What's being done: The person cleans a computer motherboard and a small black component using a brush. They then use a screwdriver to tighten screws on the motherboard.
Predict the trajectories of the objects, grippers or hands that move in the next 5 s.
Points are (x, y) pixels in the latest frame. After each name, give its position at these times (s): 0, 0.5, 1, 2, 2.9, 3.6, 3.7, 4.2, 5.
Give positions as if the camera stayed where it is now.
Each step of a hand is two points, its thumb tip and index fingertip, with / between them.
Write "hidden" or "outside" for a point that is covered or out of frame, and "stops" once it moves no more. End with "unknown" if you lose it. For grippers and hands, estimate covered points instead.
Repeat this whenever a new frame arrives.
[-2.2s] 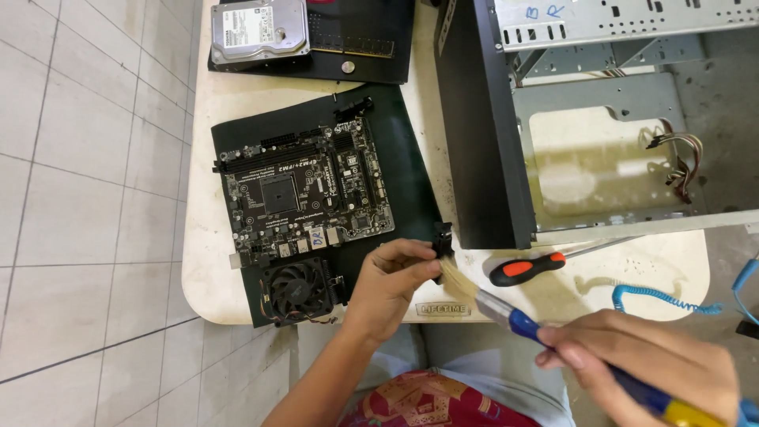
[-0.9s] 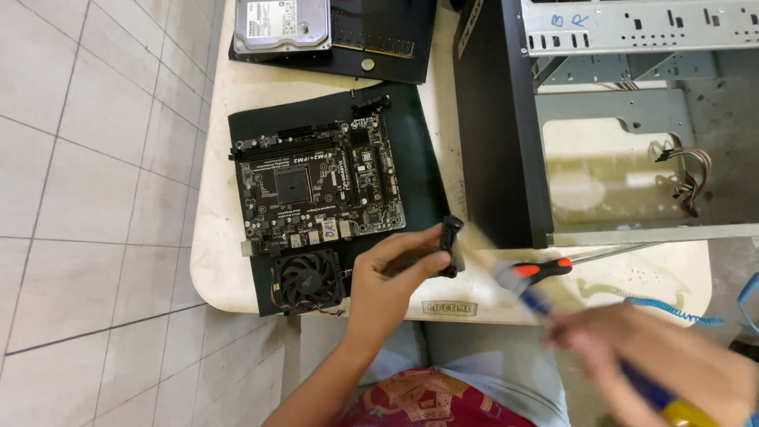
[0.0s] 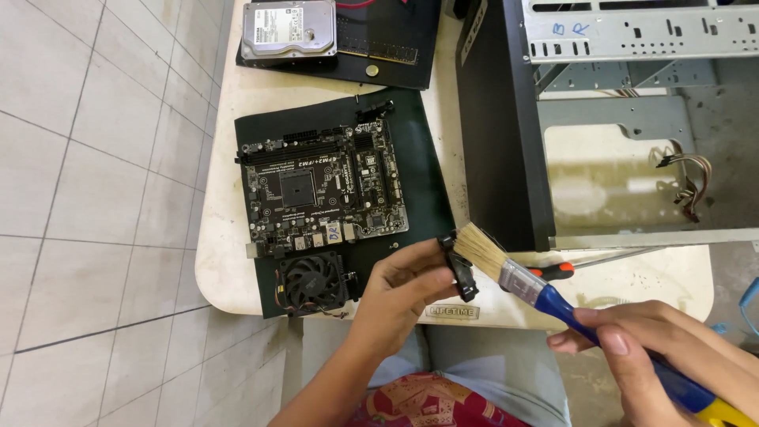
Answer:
blue and yellow paintbrush: (579, 320) (557, 357) (574, 338) (498, 293) (456, 235) (452, 295) stops
black plastic cooler bracket: (459, 267) (453, 256) (456, 271) (396, 288) (243, 192) (254, 190) (255, 195) (265, 195) (271, 194)
left hand: (449, 275)/(456, 247) (444, 263)/(444, 226) (451, 274)/(457, 248) (384, 282)/(396, 231) (252, 185)/(257, 156) (262, 183)/(264, 161) (264, 184)/(264, 161) (280, 215)/(265, 166) (281, 213)/(268, 168)
right hand: (604, 322)/(570, 319) (561, 372)/(544, 372) (585, 365)/(576, 360) (504, 342)/(494, 299) (442, 297)/(453, 230) (389, 216)/(395, 157) (412, 157)/(407, 124) (372, 97)/(376, 94) (264, 141)/(263, 139)

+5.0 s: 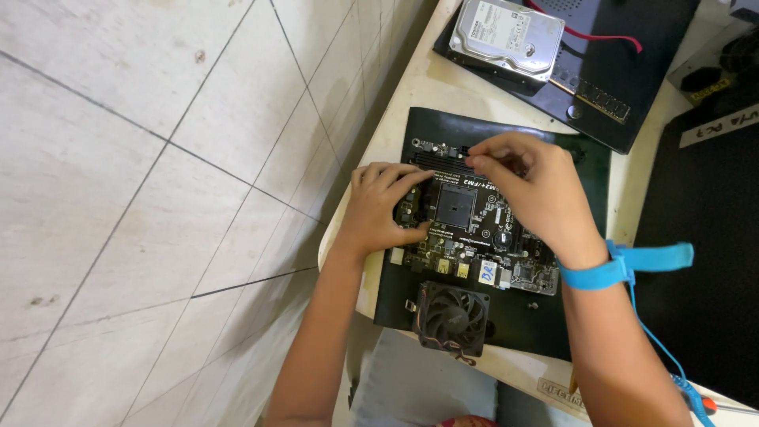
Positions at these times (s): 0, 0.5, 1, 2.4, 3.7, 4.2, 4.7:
black plastic cooler bracket: (425, 202) (424, 202) (426, 201) (425, 199) (427, 194) (420, 190) (466, 203)
left hand: (425, 224)/(433, 175) (424, 227)/(431, 178) (424, 228)/(426, 172) (434, 221)/(425, 168) (435, 218)/(420, 163) (427, 211)/(415, 155) (481, 237)/(466, 164)
right hand: (480, 162)/(474, 156) (463, 175)/(456, 167) (445, 176)/(438, 171) (580, 151)/(558, 143) (577, 157)/(577, 144) (579, 158)/(574, 151) (564, 215)/(561, 206)

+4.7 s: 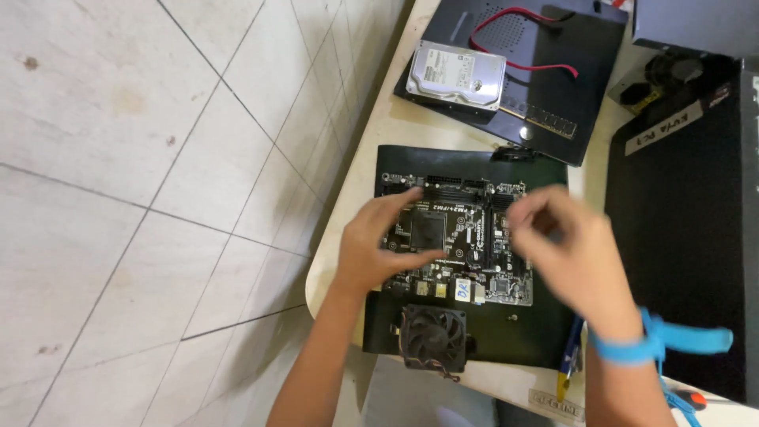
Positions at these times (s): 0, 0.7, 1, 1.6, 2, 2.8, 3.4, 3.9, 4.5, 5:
black plastic cooler bracket: (425, 228) (505, 278) (511, 283) (515, 287) (517, 288) (524, 293) (521, 295) (522, 296) (489, 285) (412, 229)
left hand: (443, 258)/(419, 193) (532, 306)/(511, 232) (541, 315)/(518, 236) (543, 313)/(522, 242) (541, 307)/(524, 245) (548, 314)/(531, 249) (546, 319)/(527, 252) (548, 322)/(528, 252) (505, 307)/(502, 248) (417, 245)/(415, 191)
right hand: (515, 230)/(511, 222) (530, 312)/(514, 306) (533, 312)/(516, 308) (522, 310)/(516, 309) (528, 303)/(531, 298) (534, 317)/(538, 311) (534, 319)/(541, 314) (541, 325)/(537, 319) (502, 286)/(494, 270) (410, 225)/(412, 205)

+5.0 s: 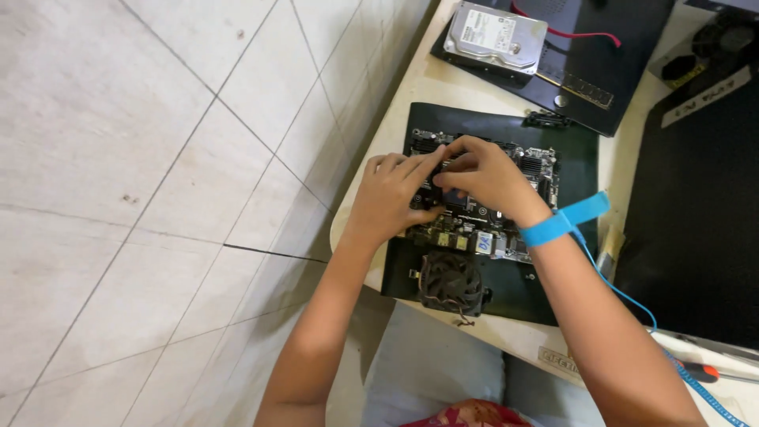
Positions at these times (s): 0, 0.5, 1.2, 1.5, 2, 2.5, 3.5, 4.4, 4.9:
black plastic cooler bracket: (436, 187) (431, 181) (430, 184) (432, 184) (434, 185) (432, 184) (424, 185) (412, 186) (412, 187)
left hand: (439, 207)/(443, 149) (389, 185)/(407, 171) (395, 188)/(416, 174) (396, 188)/(417, 174) (395, 188)/(415, 173) (396, 188)/(415, 173) (422, 194)/(419, 169) stops
right hand: (436, 181)/(439, 163) (428, 177)/(434, 165) (422, 175)/(435, 166) (422, 175)/(434, 165) (427, 177)/(434, 170) (426, 177)/(434, 168) (416, 175)/(428, 172) (417, 177)/(429, 175) (418, 181)/(427, 175)

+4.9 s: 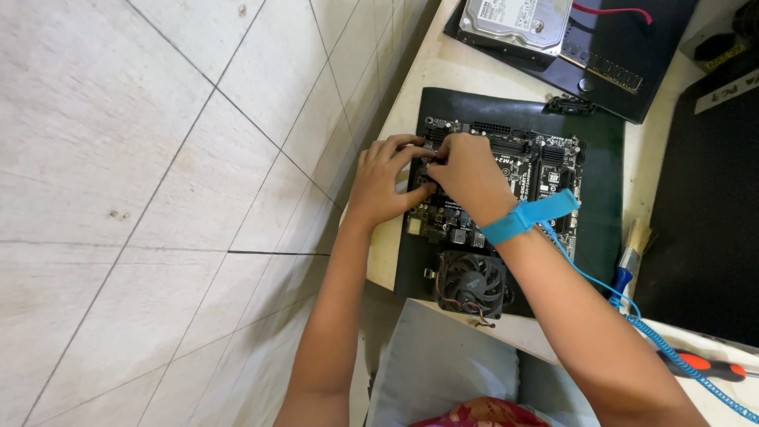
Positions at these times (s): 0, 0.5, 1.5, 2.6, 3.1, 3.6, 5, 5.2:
black plastic cooler bracket: (426, 176) (443, 174) stops
black and orange screwdriver: (736, 371) (736, 371) (736, 371) (736, 371) (713, 371) outside (512, 93) (483, 104)
left hand: (435, 187)/(433, 156) (438, 187)/(440, 155) (436, 197)/(436, 153) (441, 197)/(443, 153) stops
right hand: (432, 169)/(442, 162) (478, 162)/(465, 153) (440, 178)/(446, 156) (674, 393)/(635, 364) (690, 383)/(705, 351) outside (489, 101)/(571, 21) (463, 124)/(498, 45)

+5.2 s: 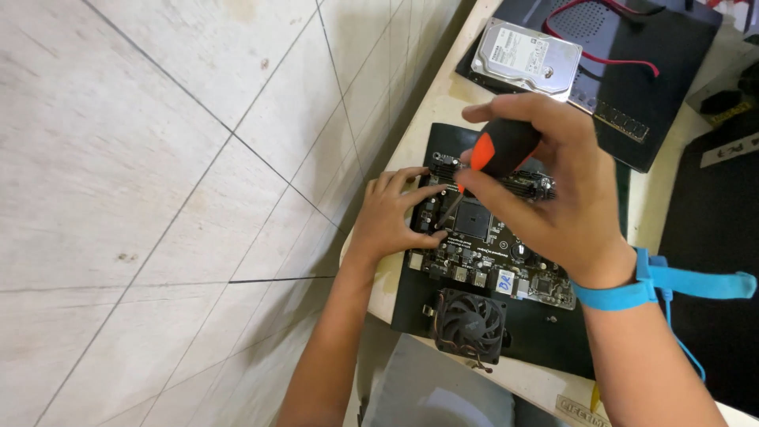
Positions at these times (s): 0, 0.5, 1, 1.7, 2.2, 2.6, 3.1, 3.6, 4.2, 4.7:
black and orange screwdriver: (484, 164) (487, 162) (487, 179) (479, 167) (484, 195) (496, 169) (470, 199) (491, 176) (510, 190) (516, 177)
left hand: (444, 235)/(447, 186) (443, 236)/(447, 188) (444, 237)/(442, 189) (447, 239)/(443, 194) (448, 242)/(430, 213) (447, 242)/(443, 196) (446, 239)/(441, 195) (446, 239)/(445, 193) (443, 244)/(435, 200) (438, 246)/(430, 190)
right hand: (465, 178)/(501, 111) (449, 137)/(458, 100) (451, 186)/(455, 160) (471, 165)/(450, 131) (506, 178)/(441, 193) (493, 183)/(486, 119) (493, 210)/(443, 143) (507, 172)/(456, 156) (448, 189)/(479, 174) (460, 195)/(496, 154)

